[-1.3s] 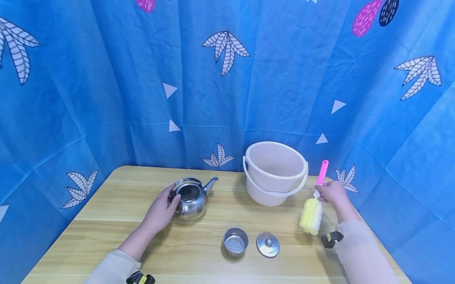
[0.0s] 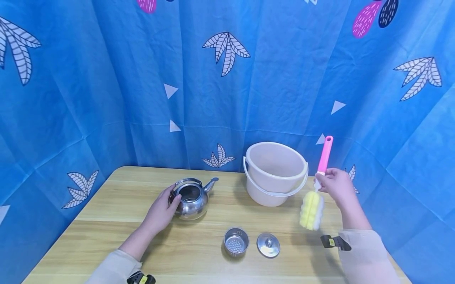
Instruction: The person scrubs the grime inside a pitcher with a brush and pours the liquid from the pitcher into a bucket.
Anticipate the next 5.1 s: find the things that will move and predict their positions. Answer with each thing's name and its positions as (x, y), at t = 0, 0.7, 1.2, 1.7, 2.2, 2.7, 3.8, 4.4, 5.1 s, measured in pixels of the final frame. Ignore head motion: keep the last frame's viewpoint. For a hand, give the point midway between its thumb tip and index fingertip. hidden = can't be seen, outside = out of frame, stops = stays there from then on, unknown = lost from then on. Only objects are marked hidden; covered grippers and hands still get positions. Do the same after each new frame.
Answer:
sponge brush with pink handle: (318, 181) (317, 176) (311, 174) (305, 172) (298, 169) (291, 165) (268, 160) (257, 160) (247, 159)
right hand: (317, 173) (314, 170) (308, 169) (302, 167) (296, 163) (289, 160) (264, 155) (254, 155) (245, 153)

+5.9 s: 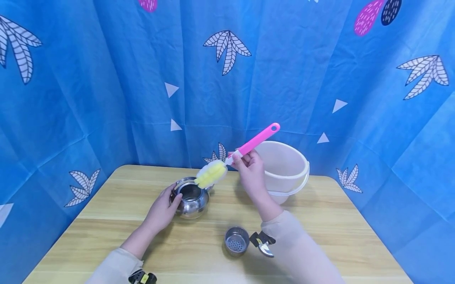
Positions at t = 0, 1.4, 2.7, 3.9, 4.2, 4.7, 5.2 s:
sponge brush with pink handle: (235, 156) (214, 165) (203, 171) (196, 175) (195, 175) (193, 175) (191, 175)
right hand: (232, 152) (210, 161) (197, 170) (190, 175) (189, 175) (186, 175) (185, 176)

